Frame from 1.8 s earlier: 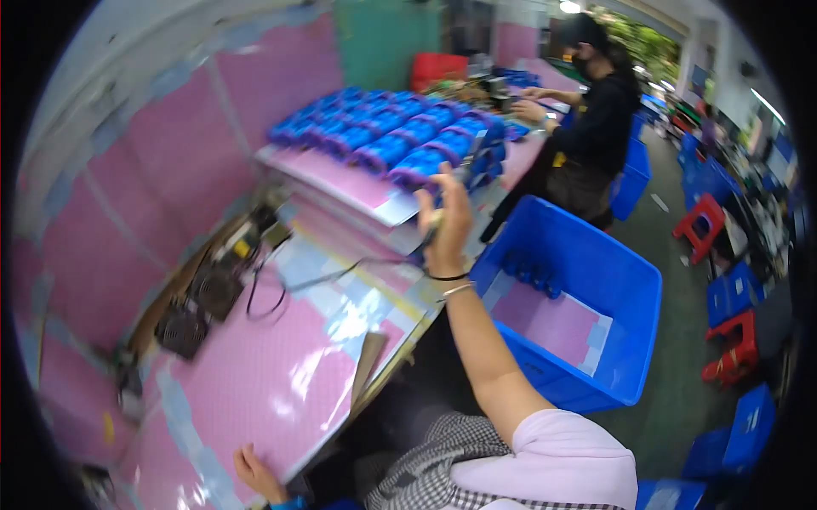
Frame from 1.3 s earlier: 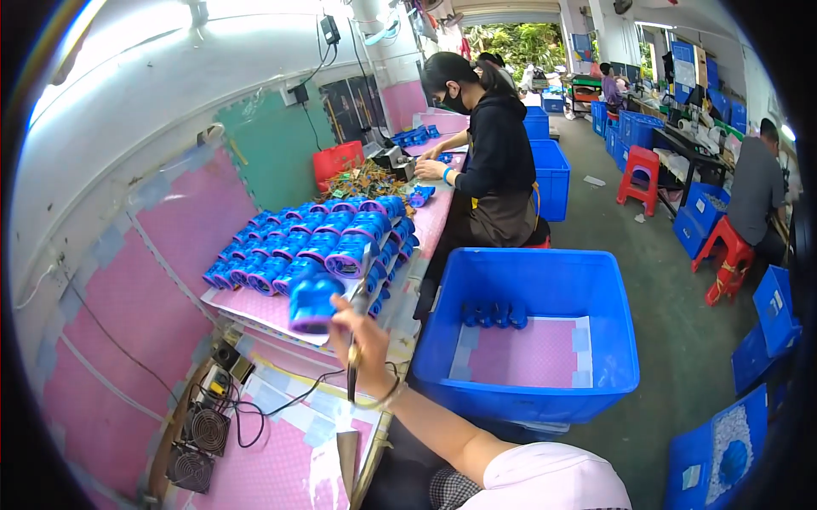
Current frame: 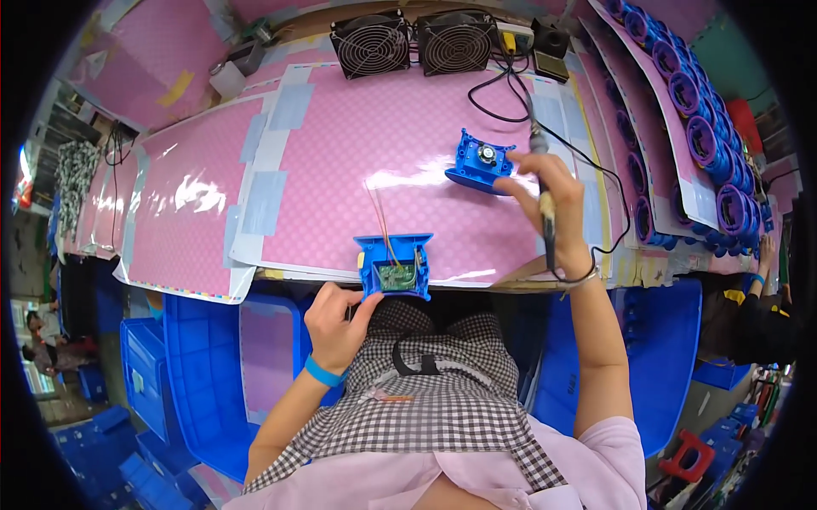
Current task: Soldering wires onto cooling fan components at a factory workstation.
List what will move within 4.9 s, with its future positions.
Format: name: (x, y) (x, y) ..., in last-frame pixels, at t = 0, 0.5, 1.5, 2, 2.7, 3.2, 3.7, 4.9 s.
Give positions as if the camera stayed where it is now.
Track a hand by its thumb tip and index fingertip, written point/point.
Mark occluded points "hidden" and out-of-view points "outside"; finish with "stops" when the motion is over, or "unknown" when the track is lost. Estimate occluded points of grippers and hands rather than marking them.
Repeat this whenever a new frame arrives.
soldering iron: (543, 178) (538, 208) (508, 239) (507, 235) (504, 238) (498, 242) (496, 245) (506, 237)
blue housing half with fan: (481, 163) (438, 185) stops
blue housing half with circuit board: (394, 268) (434, 249) stops
left hand: (376, 296)/(362, 299) (393, 261)/(375, 255) (407, 202)/(412, 192) (412, 202)/(418, 192) (414, 200)/(419, 188) (412, 196)/(412, 182) (410, 192)/(419, 188) (410, 193)/(416, 178)
right hand: (508, 173)/(520, 164) (514, 227)/(516, 198) (499, 234)/(494, 215) (497, 227)/(493, 211) (494, 232)/(490, 212) (486, 239)/(485, 216) (484, 241)/(483, 219) (494, 230)/(494, 213)

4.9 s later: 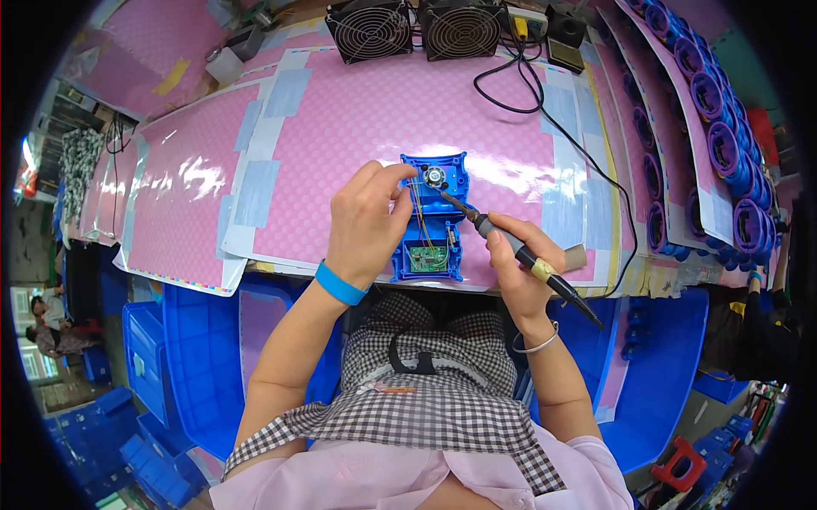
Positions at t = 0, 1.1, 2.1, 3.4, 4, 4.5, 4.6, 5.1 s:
soldering iron: (507, 241) (502, 240) (536, 227) (527, 226) stops
left hand: (405, 189)/(412, 173) (419, 193)/(428, 175) (428, 197)/(431, 177) (421, 189)/(412, 184) (431, 188)/(426, 182) (434, 205)/(433, 196) stops
right hand: (494, 233)/(495, 214) (487, 232)/(489, 213) (521, 219)/(520, 201) (513, 220)/(511, 203) stops

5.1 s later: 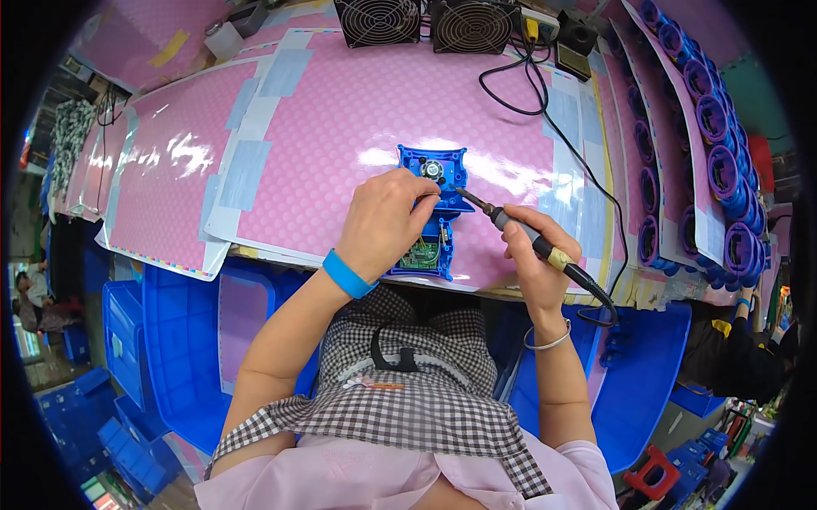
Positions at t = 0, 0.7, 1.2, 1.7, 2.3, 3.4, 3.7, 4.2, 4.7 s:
soldering iron: (523, 232) (524, 231) (527, 232) (530, 233) (540, 234) (507, 231) stops
left hand: (431, 199)/(429, 191) (433, 198)/(431, 190) (434, 197)/(433, 189) (434, 197)/(433, 188) (418, 182)/(418, 173) (416, 191)/(418, 180) stops

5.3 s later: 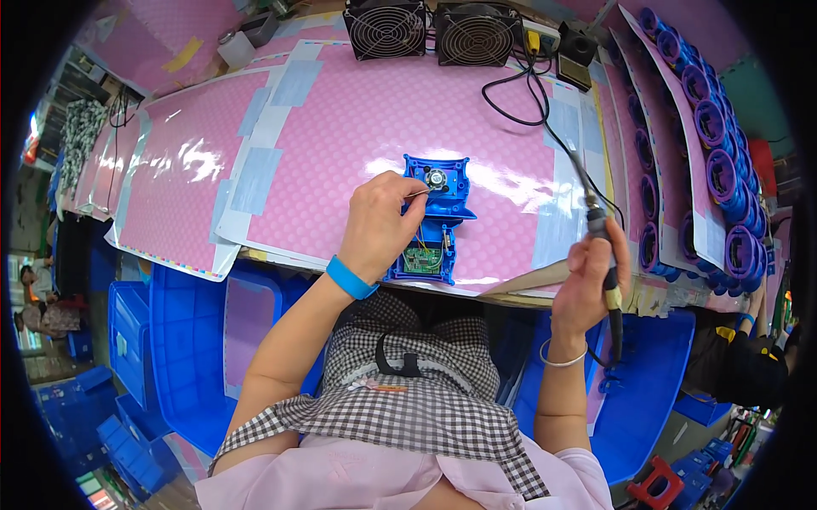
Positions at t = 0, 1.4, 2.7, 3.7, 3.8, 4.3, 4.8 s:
soldering iron: (597, 229) (724, 231) (545, 179) (540, 250) (529, 258) (514, 256) (514, 255)
blue housing half with fan: (437, 185) (184, 133) (179, 121) stops
blue housing half with circuit board: (423, 254) (181, 163) (160, 153) stops
thin silver solder wire: hidden hidden (349, 332) (390, 304) (374, 305) (380, 305) (383, 307)
left hand: (423, 196)/(423, 187) (206, 173)/(200, 150) (379, 237)/(368, 253) (392, 202)/(399, 192) (401, 210)/(411, 196) (403, 215)/(416, 208) (403, 215)/(415, 207)
right hand: (597, 240)/(604, 214) (740, 195)/(753, 198) (502, 175)/(521, 159) (535, 248)/(528, 228) (518, 254)/(516, 235) (500, 250)/(501, 233) (498, 251)/(501, 235)

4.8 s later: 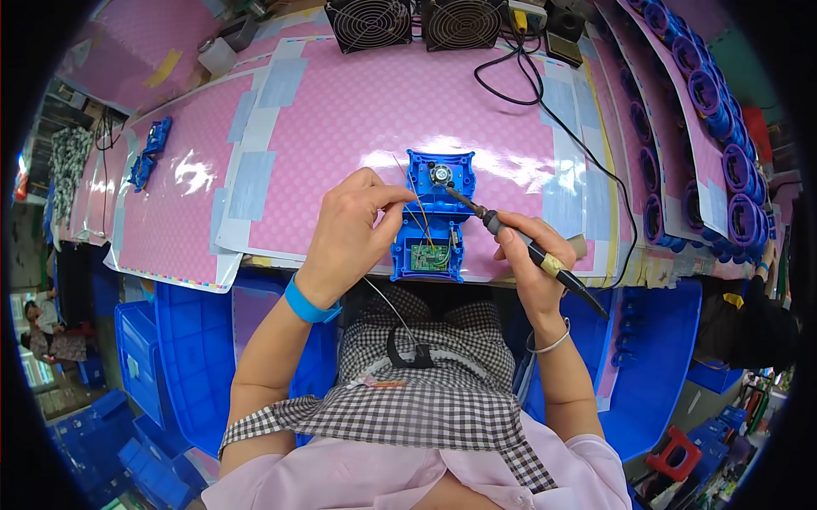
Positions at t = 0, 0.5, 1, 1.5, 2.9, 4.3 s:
soldering iron: (517, 237) (545, 231) (537, 229) stops
thin silver solder wire: (387, 303) (392, 304) (410, 296) (412, 295) (430, 291) (425, 295)
left hand: (398, 206)/(409, 197) (412, 212)/(422, 204) (428, 203)/(436, 194) (429, 202)/(437, 193) (436, 195)/(435, 179) (440, 203)/(441, 194)
right hand: (501, 234)/(501, 217) (533, 225)/(531, 208) (523, 221)/(520, 208) stops

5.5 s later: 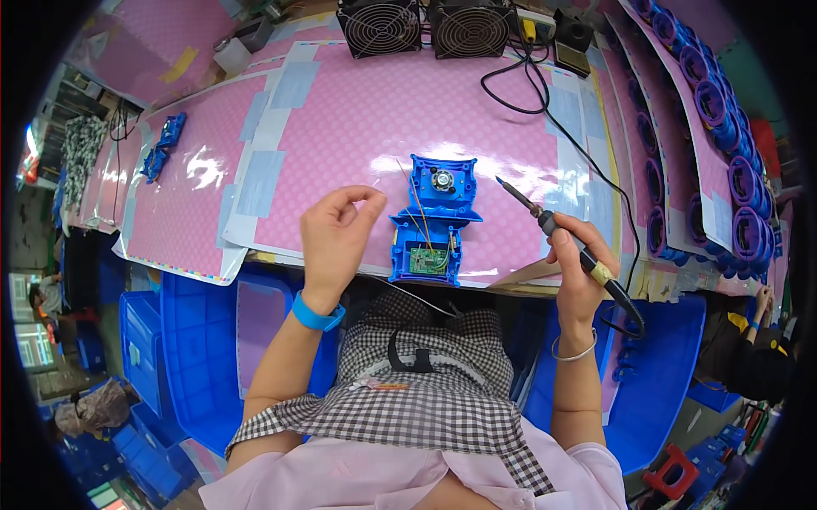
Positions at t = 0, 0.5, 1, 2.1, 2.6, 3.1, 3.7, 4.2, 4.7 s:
soldering iron: (567, 240) (535, 240) (515, 239) (598, 232) (619, 213) (649, 304) (741, 257) (579, 258) (528, 133)
blue housing half with fan: (443, 185) (443, 185) (443, 185) (443, 185) (364, 150) (166, 139) hidden hidden hidden
blue housing half with circuit board: (426, 254) (426, 254) (426, 254) (426, 254) (303, 172) (149, 173) hidden hidden hidden
blue housing half with fan: hidden hidden hidden hidden hidden hidden (750, 232) (595, 176) (495, 158)
blue housing half with circuit board: hidden hidden hidden hidden hidden hidden (741, 235) (575, 194) (450, 200)
thin silver solder wire: (408, 293) (404, 305) (431, 293) (430, 301) (360, 287) hidden hidden hidden hidden
left hand: (381, 200)/(377, 195) (422, 202)/(419, 194) (426, 201)/(425, 190) (429, 197)/(423, 186) (331, 180)/(331, 181) (189, 134)/(182, 130) (285, 175)/(287, 190) (334, 196)/(346, 184) (425, 184)/(404, 189)
right hand: (556, 232)/(554, 217) (526, 234)/(524, 217) (500, 234)/(502, 219) (599, 241)/(602, 213) (620, 216)/(609, 188) (636, 260)/(630, 234) (744, 239)/(761, 244) (575, 219)/(582, 200) (498, 137)/(519, 122)

